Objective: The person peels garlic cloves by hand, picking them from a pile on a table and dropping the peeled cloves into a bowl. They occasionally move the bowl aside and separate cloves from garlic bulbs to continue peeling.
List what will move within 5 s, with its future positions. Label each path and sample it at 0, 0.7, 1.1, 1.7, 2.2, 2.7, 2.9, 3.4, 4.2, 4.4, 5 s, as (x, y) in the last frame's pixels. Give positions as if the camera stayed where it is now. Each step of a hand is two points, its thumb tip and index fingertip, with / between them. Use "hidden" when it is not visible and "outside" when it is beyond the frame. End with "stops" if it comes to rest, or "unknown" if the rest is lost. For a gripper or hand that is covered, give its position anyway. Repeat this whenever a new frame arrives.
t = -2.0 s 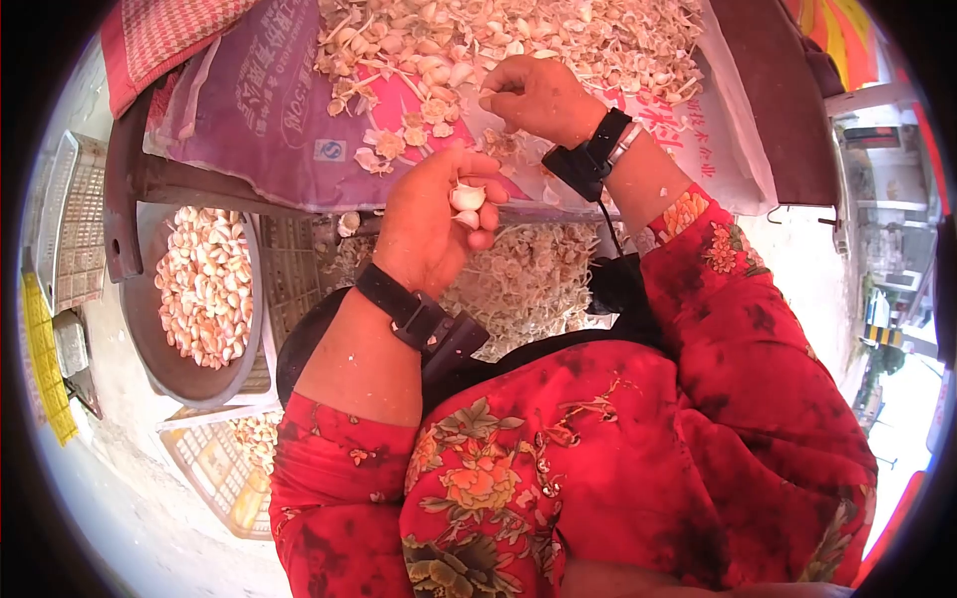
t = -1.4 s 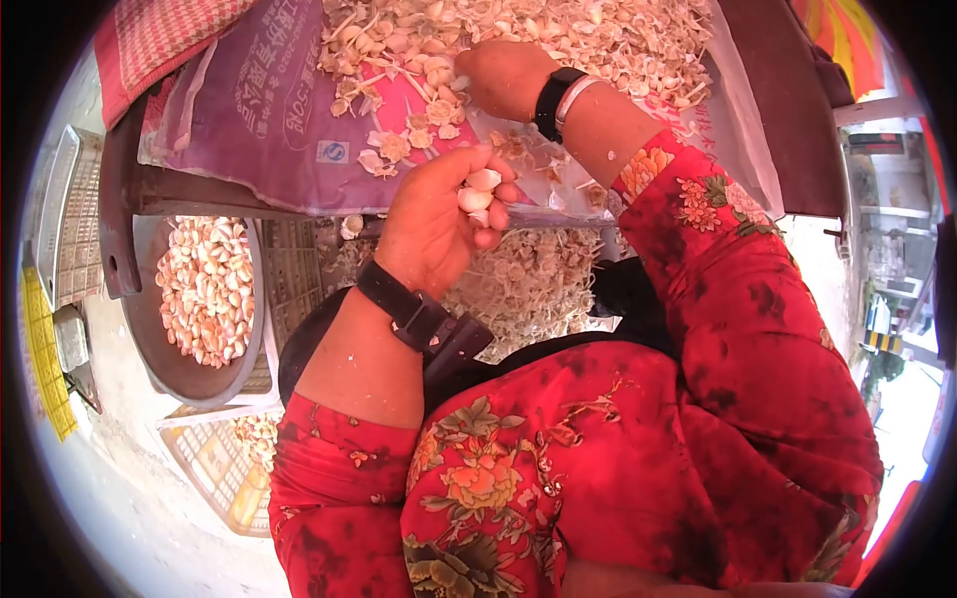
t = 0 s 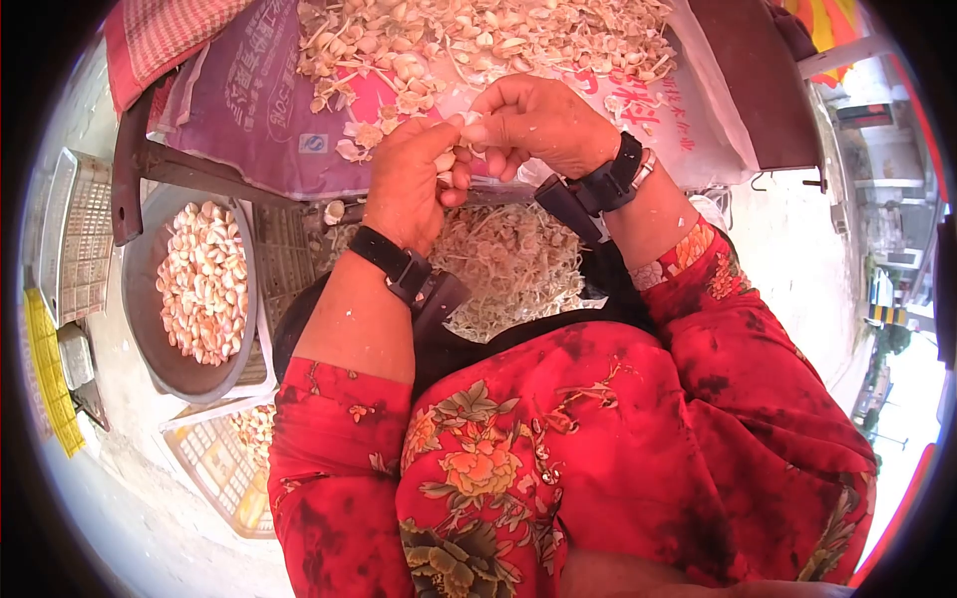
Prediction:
small handful of peeled garlic cloves: (446, 166) (452, 179) (216, 237) hidden hidden hidden hidden hidden hidden hidden hidden
garlic clove: hidden hidden hidden hidden hidden hidden (453, 143) (574, 342) (520, 271) (418, 163) (439, 169)
garlic clove: hidden hidden hidden hidden hidden hidden hidden hidden (426, 68) (435, 88) (466, 128)
left hand: (452, 122)/(458, 130) (432, 127)/(467, 138) (177, 225)/(211, 196) (274, 124)/(318, 109) (387, 117)/(404, 124) (428, 115)/(435, 118) (444, 122)/(453, 125) (561, 285)/(619, 290) (488, 221)/(535, 244) (400, 132)/(417, 129) (446, 122)/(448, 132)
right hand: (473, 126)/(479, 129) (481, 172)/(460, 157) (515, 139)/(505, 140) (444, 85)/(437, 82) (433, 92)/(434, 89) (449, 108)/(450, 95) (454, 133)/(455, 124) (403, 67)/(416, 61) (442, 56)/(421, 56) (460, 70)/(431, 72) (487, 115)/(466, 113)

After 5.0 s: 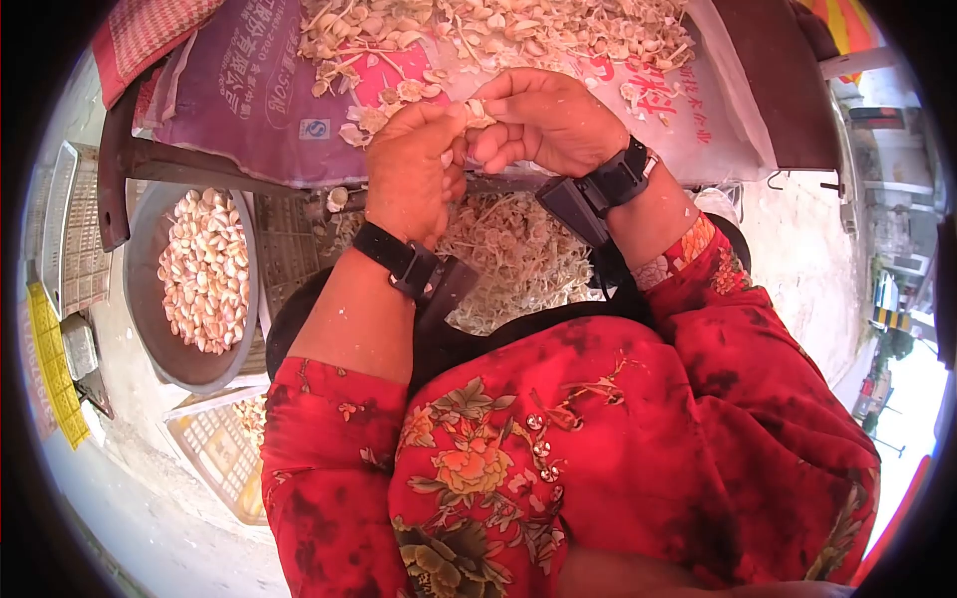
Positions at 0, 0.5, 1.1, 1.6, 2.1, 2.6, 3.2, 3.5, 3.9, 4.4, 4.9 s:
garlic clove: (447, 157) (466, 157) (452, 151) (467, 155) (465, 153) (454, 142) (447, 147) (447, 149) hidden hidden hidden
garlic clove: (477, 114) (490, 126) (473, 127) (493, 130) (485, 134) (468, 120) (460, 122) (464, 119) hidden hidden hidden
garlic clove: hidden hidden hidden hidden (512, 122) (532, 95) (569, 49) (595, 19) (580, 63) (551, 148) (510, 265)
left hand: (456, 107)/(458, 118) (481, 109)/(477, 123) (460, 109)/(472, 117) (480, 111)/(489, 126) (462, 125)/(487, 121) (450, 111)/(485, 97) (438, 107)/(468, 109) (440, 104)/(484, 104) (486, 560)/(709, 502) (452, 527)/(616, 513) (439, 237)/(556, 229)
right hand: (500, 101)/(476, 98) (508, 116)/(485, 115) (496, 129)/(484, 127) (511, 128)/(503, 119) (521, 127)/(511, 118) (634, 454)/(584, 443) (673, 396)/(593, 363) (641, 1)/outside (423, 37)/(412, 30) (413, 48)/(402, 41) (422, 63)/(424, 59)

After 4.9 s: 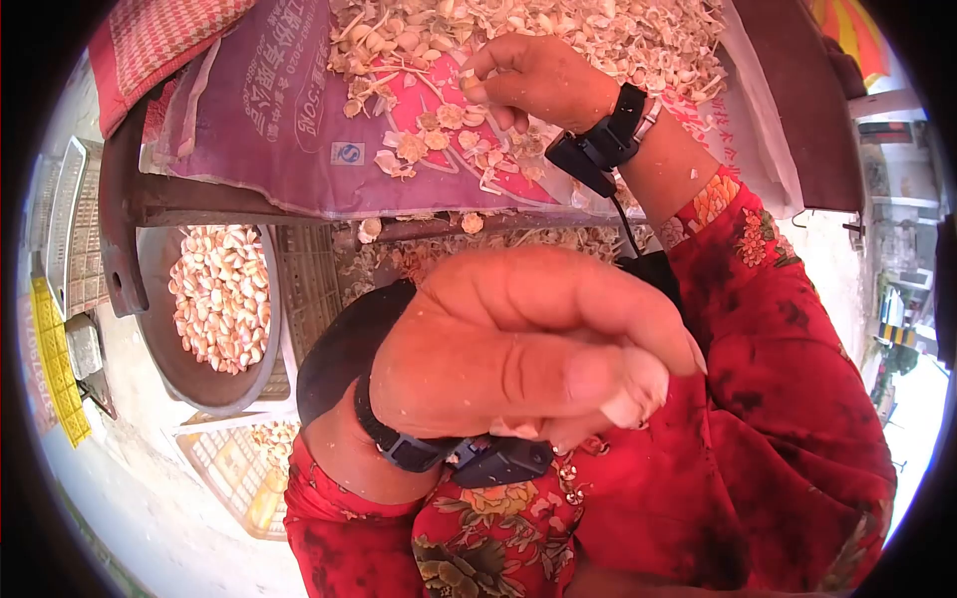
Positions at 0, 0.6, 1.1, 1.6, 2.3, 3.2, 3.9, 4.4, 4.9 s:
garlic clove: (636, 389) (539, 213) (541, 205) (618, 334) hidden hidden hidden hidden hidden
garlic clove: (473, 87) hidden hidden hidden (614, 405) (418, 178) hidden hidden hidden
garlic clove: hidden hidden hidden hidden hidden hidden hidden (597, 440) (546, 263)
handful of peeled garlic cloves: hidden hidden hidden hidden hidden (430, 183) (487, 210) (504, 218) (534, 226)
left hand: (582, 372)/(664, 340) (527, 174)/(548, 200) (531, 171)/(550, 190) (640, 309)/(639, 327) (614, 240)/(635, 271) (415, 125)/(455, 121) (485, 162)/(510, 166) (505, 168)/(527, 175) (549, 179)/(566, 190)
right hand: (474, 93)/(472, 86) (641, 435)/(606, 434) (603, 453)/(568, 448) (611, 441)/(580, 429) (628, 387)/(596, 350) (442, 37)/(441, 43) (462, 80)/(457, 69) (593, 340)/(551, 309) (604, 350)/(585, 326)

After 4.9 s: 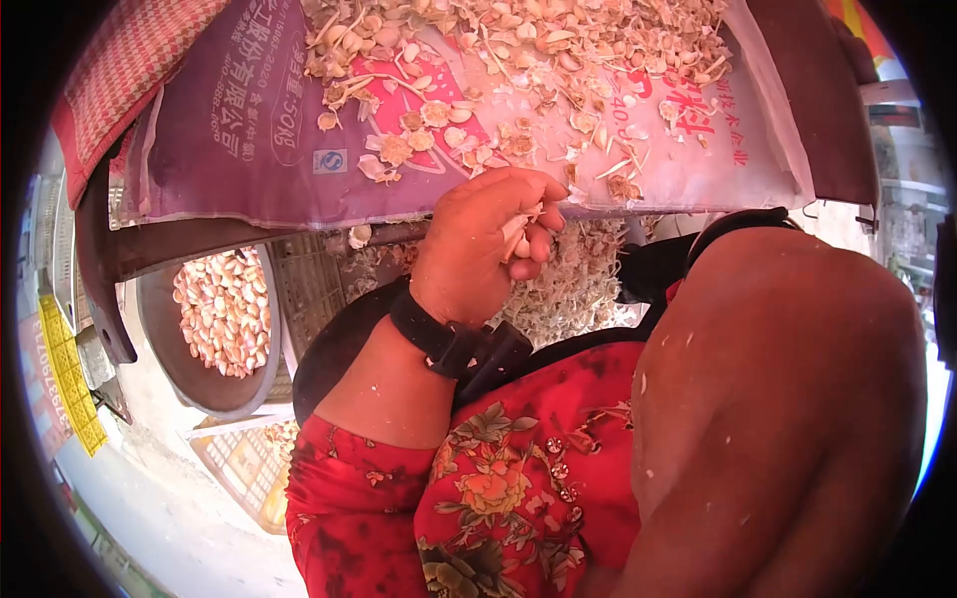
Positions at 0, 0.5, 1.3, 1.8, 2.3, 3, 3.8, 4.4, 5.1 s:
garlic clove: (517, 290) (501, 196) hidden hidden hidden hidden hidden hidden hidden
handful of peeled garlic cloves: (519, 233) (492, 225) (490, 221) (496, 220) (494, 216) (417, 187) (499, 163) (526, 163) (607, 234)
left hand: (533, 182)/(553, 192) (471, 164)/(523, 176) (462, 164)/(512, 174) (485, 168)/(523, 180) (467, 159)/(514, 172) (389, 129)/(446, 124) (487, 114)/(524, 125) (524, 116)/(552, 128) (618, 190)/(630, 210)
right hand: (577, 386)/(554, 364) (493, 115)/(488, 100) (502, 116)/(489, 101) (441, 81)/(428, 75) (495, 116)/(481, 102) (450, 176)/(413, 139) (562, 161)/(548, 120) (626, 153)/(617, 144) (680, 186)/(651, 163)

